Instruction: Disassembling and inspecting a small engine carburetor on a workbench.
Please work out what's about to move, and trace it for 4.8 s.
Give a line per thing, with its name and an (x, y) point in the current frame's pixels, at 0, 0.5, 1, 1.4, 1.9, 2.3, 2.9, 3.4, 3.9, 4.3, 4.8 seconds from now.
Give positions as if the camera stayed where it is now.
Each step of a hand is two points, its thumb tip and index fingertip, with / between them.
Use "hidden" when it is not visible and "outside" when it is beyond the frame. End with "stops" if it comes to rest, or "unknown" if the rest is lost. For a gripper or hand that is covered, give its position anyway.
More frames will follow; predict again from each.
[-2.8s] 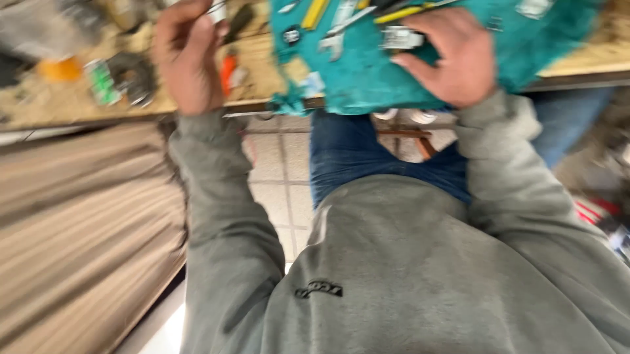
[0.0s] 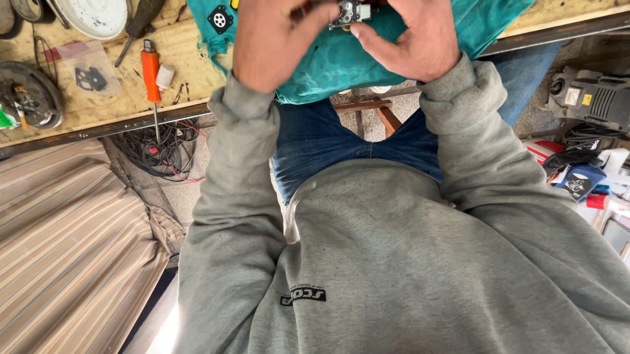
black carburetor diaphragm: (219, 19) (219, 19) (219, 19) (221, 24) (223, 26) (211, 23) (165, 23) (337, 18) (348, 13) (350, 12) hidden
left hand: (338, 18)/(332, 1) (335, 31)/outside (209, 20)/(200, 3) (224, 36)/(211, 10) (224, 38)/(216, 11) (214, 28)/(208, 20) (152, 17)/(155, 7) (324, 19)/(324, 8) (335, 18)/(333, 3) (338, 12)/(339, 4) (344, 17)/(340, 4)
right hand: (353, 27)/outside (350, 30)/(353, 3) (351, 36)/outside (353, 37)/outside (354, 37)/outside (356, 36)/outside (350, 40)/outside (353, 37)/outside stops

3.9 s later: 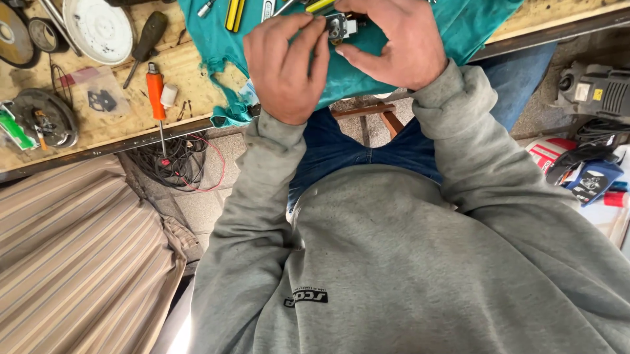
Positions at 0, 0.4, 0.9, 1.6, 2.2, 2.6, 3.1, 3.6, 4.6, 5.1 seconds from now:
left hand: (325, 31)/(321, 18) (328, 25)/(327, 18) (334, 30)/(329, 17) (339, 30)/(330, 17) (342, 32)/(333, 17) (322, 50)/(309, 25) (337, 40)/(331, 17) (338, 40)/(332, 14) (170, 43)/(165, 46) (181, 38)/(171, 29)

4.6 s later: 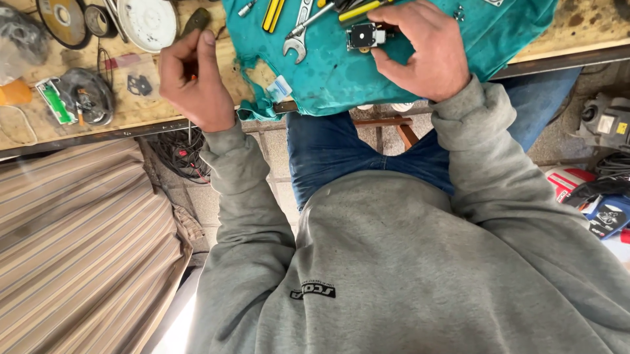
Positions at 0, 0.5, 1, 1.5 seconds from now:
small chrome socket: (246, 9) (246, 9) (250, 2) (201, 40)
left hand: (209, 35)/(204, 37) (219, 31)/(211, 23) (244, 14)/outside (206, 43)/(200, 23)

